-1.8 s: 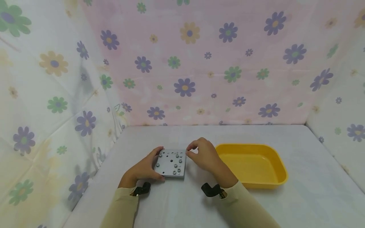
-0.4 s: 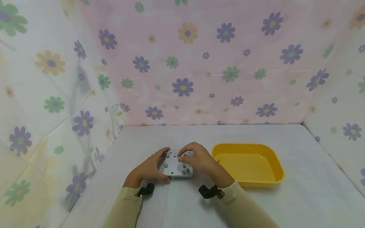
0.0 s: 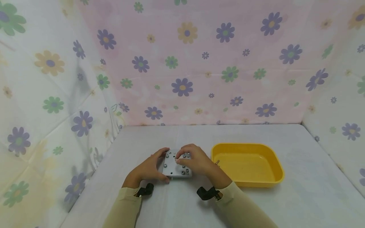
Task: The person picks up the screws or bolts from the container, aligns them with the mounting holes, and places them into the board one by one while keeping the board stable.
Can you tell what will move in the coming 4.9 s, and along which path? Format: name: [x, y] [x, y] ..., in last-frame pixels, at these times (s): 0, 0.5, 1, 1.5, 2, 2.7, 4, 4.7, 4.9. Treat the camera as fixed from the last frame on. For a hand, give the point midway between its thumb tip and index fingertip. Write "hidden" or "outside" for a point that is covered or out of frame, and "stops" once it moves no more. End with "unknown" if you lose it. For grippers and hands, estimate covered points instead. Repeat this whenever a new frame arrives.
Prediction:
small silver screw: [176, 161] [173, 167] [171, 170] stops
right hand: [172, 160] [170, 165] [168, 169] [167, 170] [167, 172] [168, 172] [172, 160] [188, 155] [193, 154]

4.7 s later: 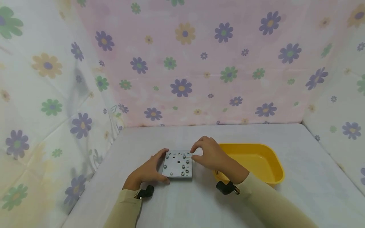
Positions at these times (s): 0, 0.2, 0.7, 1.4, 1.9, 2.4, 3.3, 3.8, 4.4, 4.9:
right hand: [187, 156] [192, 155] [204, 154] [220, 155] [220, 159] [215, 164] [215, 167] [215, 167] [215, 165] [216, 169]

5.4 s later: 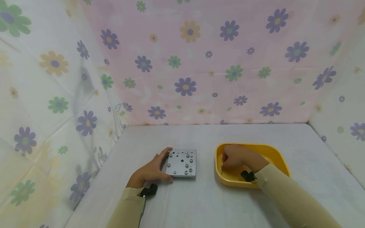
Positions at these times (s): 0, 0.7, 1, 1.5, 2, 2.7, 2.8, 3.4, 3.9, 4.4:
small silver screw: hidden [223, 161] [221, 158] [222, 154] [218, 149] [205, 146] [202, 149] [195, 150] [193, 152] [191, 155]
right hand: [222, 166] [220, 163] [219, 159] [218, 152] [215, 147] [201, 145] [198, 148] [191, 149] [189, 150] [187, 153]

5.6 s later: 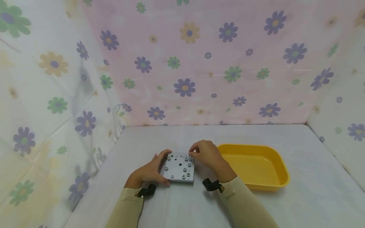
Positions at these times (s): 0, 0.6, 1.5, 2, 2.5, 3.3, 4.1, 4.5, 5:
right hand: [186, 154] [185, 155] [187, 157] [187, 158] [187, 158] [187, 156] [198, 155] [209, 155] [217, 157]

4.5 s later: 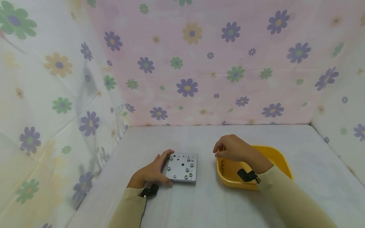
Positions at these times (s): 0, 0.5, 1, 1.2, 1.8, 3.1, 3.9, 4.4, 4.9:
small silver screw: [222, 165] [222, 165] [222, 165] [222, 165] [223, 165] [223, 155] [207, 148] [195, 147] [183, 152]
right hand: [211, 155] [220, 157] [223, 163] [221, 165] [221, 166] [219, 153] [204, 147] [191, 146] [180, 149]

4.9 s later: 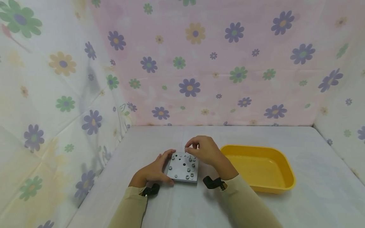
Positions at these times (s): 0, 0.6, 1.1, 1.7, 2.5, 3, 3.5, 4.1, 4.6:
small silver screw: [185, 152] [176, 153] stops
right hand: [182, 149] [173, 151] [171, 153] [171, 154] [172, 155] [172, 156] [173, 155] [176, 154] [176, 156]

